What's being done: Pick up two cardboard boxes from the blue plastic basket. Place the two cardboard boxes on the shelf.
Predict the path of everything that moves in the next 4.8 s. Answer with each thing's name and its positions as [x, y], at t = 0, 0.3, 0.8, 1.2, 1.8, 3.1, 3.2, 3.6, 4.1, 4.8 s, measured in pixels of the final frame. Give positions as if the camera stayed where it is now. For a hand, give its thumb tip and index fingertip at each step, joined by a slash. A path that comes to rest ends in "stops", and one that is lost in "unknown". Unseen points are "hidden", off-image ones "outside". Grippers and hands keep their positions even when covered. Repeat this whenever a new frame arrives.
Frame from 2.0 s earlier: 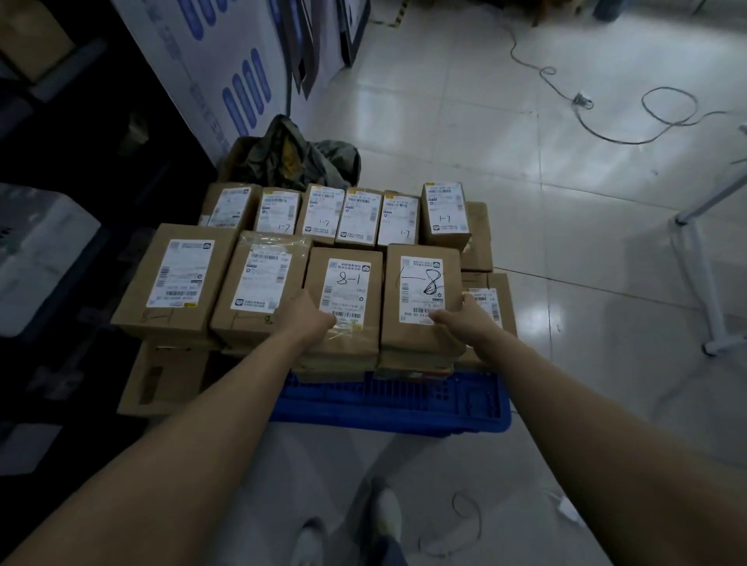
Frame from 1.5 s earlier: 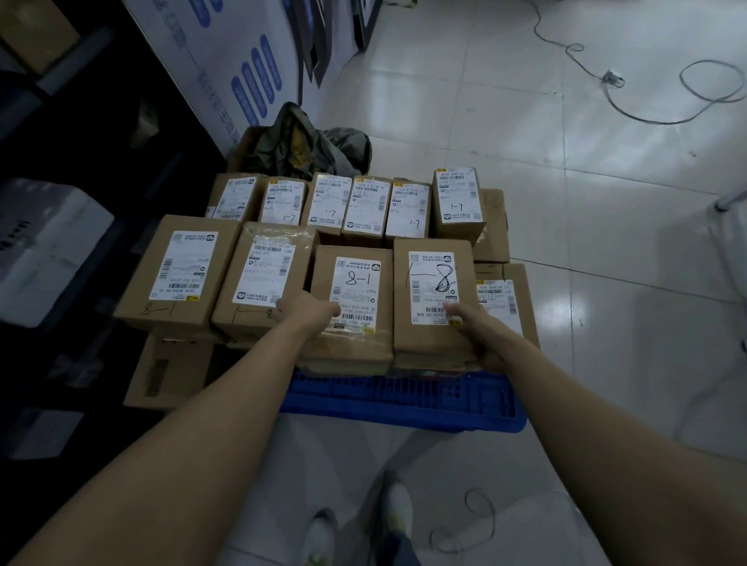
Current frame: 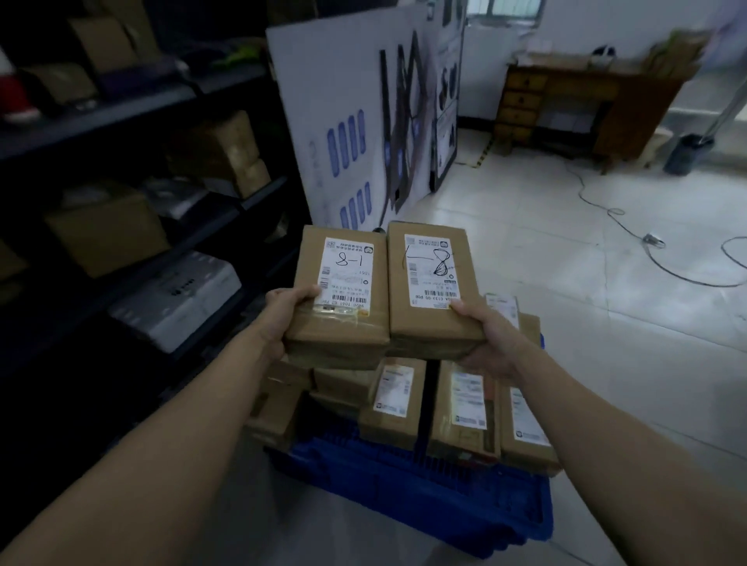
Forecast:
taped cardboard box with 8-1 on label: [340, 292] [147, 308] outside hidden hidden hidden hidden hidden hidden hidden
cardboard box with large 8 on label: [433, 285] [275, 266] outside hidden hidden hidden hidden hidden hidden hidden
left hand: [322, 288]/[310, 294] [109, 316]/[112, 311] outside unknown
right hand: [448, 306]/[446, 299] [290, 290]/[295, 265] outside unknown

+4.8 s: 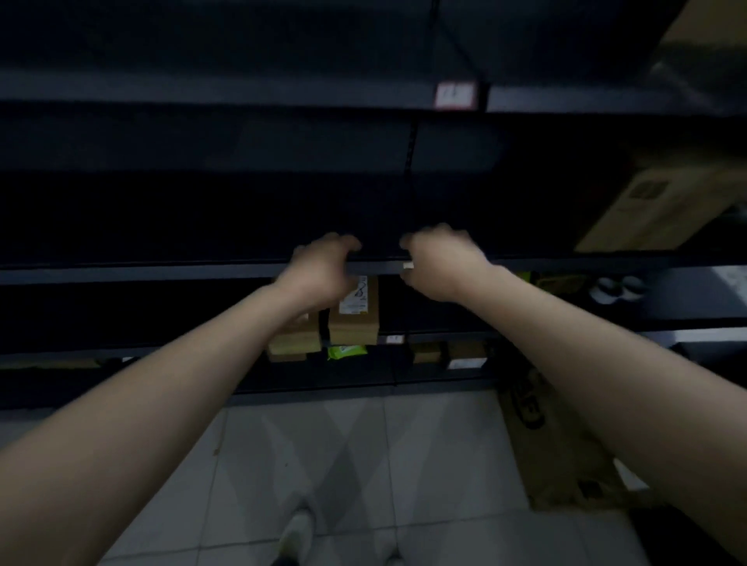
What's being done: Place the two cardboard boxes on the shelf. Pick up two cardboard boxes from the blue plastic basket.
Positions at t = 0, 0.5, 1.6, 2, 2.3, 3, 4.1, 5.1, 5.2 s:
left hand: [358, 274]/[361, 241] [635, 74]/outside unknown
right hand: [404, 261]/[400, 243] outside unknown

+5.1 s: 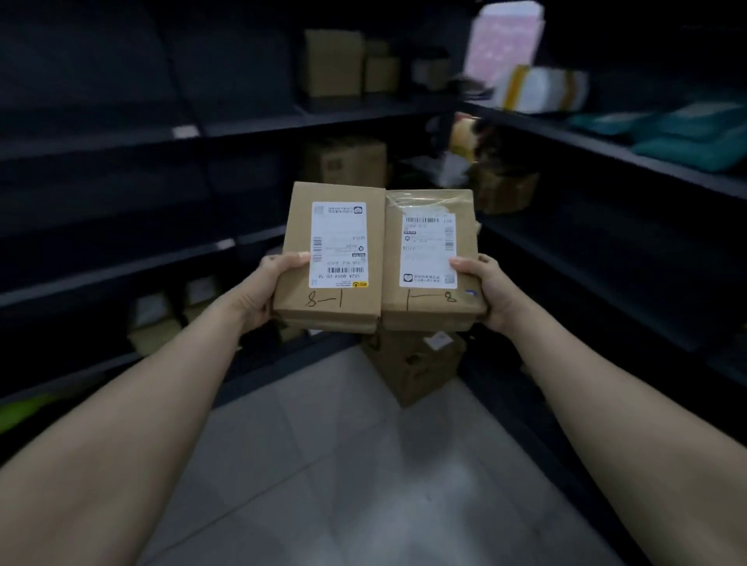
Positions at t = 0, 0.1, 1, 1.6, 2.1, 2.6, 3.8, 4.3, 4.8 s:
wide cardboard box marked 8-1 below label: [334, 254] [259, 253] outside outside outside outside outside hidden hidden
taped cardboard box marked 1-8 below label: [431, 257] [363, 250] [107, 281] outside [29, 335] [55, 337] outside hidden hidden
left hand: [312, 256]/[309, 262] [241, 256]/[238, 264] outside outside outside outside outside outside unknown
right hand: [444, 263]/[457, 259] [376, 256]/[392, 252] [116, 274]/[138, 277] [12, 342]/[23, 349] [38, 333]/[52, 338] [71, 335]/[76, 339] outside outside/[9, 202] unknown

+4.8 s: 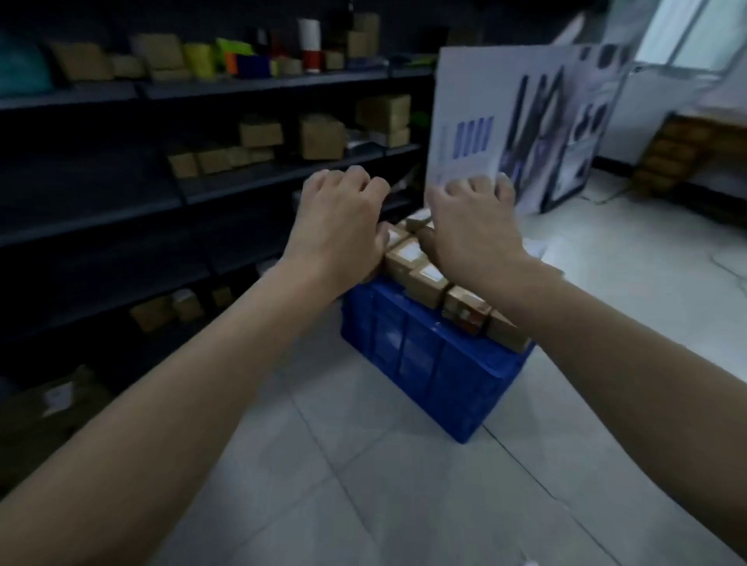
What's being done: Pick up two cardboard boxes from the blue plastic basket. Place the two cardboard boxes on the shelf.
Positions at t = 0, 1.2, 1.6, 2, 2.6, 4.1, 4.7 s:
cardboard box with orange stripe: [467, 308] [467, 308] [470, 310] [462, 315] [468, 282] outside hidden
plain cardboard box with yellow-corner label: [508, 330] [508, 330] [514, 331] [512, 337] [531, 297] [26, 336] hidden
left hand: [387, 220]/[382, 183] [471, 272]/[467, 265] [468, 289]/[457, 281] [472, 287]/[455, 288] [477, 253]/[474, 260] outside unknown
right hand: [426, 228]/[436, 201] [531, 286]/[542, 289] [528, 315]/[538, 321] [523, 310]/[532, 327] [539, 268]/[551, 280] [103, 286]/[71, 278] unknown

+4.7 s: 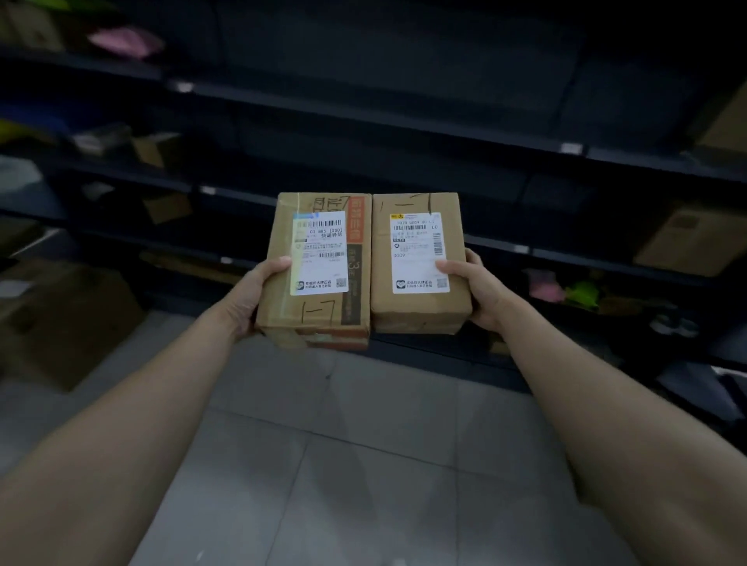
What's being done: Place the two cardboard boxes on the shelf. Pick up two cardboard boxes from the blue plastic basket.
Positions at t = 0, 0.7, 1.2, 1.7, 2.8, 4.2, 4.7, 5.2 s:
cardboard box with orange stripe: [319, 267] [203, 249] [152, 218] [173, 192] [227, 155] hidden hidden hidden
plain cardboard box with yellow-corner label: [419, 260] [293, 223] [248, 213] [257, 188] [278, 169] hidden hidden hidden
left hand: [292, 260]/[305, 268] [178, 242]/[191, 253] [124, 207]/[132, 220] [150, 178]/[150, 191] [218, 141]/[224, 160] [392, 146]/[409, 131] [582, 293]/[639, 279] outside
right hand: [432, 267]/[448, 252] [300, 218]/[311, 211] [246, 208]/[270, 205] [256, 183]/[267, 189] [272, 155]/[280, 171] [405, 154]/[429, 149] [583, 345]/[646, 366] unknown

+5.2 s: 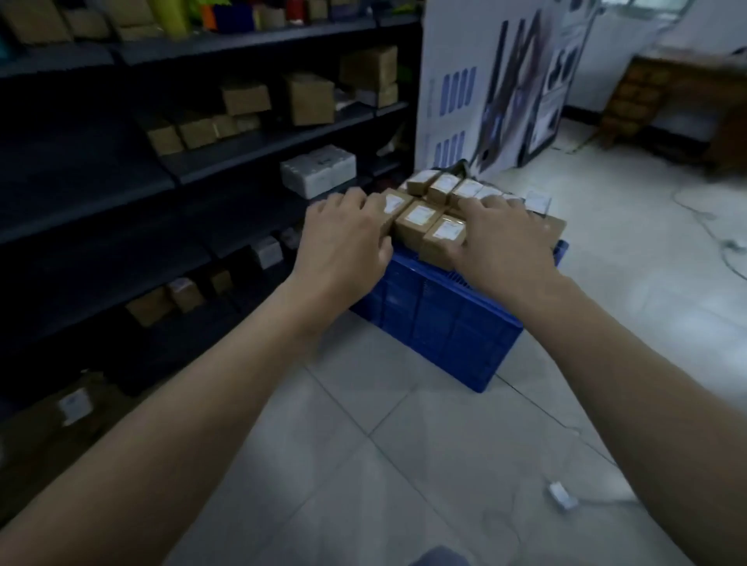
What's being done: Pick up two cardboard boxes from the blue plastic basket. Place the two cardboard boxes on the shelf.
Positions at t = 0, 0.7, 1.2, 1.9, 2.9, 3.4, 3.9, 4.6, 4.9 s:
cardboard box marked 1-6: [418, 223] [418, 223] [418, 223] [419, 221] [424, 191] [370, 123] [258, 152] outside hidden
cardboard box with scrawled S-1 marking: [444, 239] [444, 239] [444, 239] [447, 239] [466, 207] [422, 134] [306, 141] [23, 442] outside
left hand: [388, 233]/[377, 196] [437, 178]/[430, 171] [419, 201]/[414, 197] [417, 221]/[409, 213] [420, 164]/[421, 182] [368, 107]/[359, 119] [255, 144]/[231, 163] outside unknown
right hand: [441, 236]/[466, 210] [480, 179]/[493, 175] [457, 209]/[472, 208] [454, 230]/[456, 241] [470, 194]/[474, 205] [429, 118]/[427, 127] [321, 117]/[303, 126] [26, 394]/outside outside

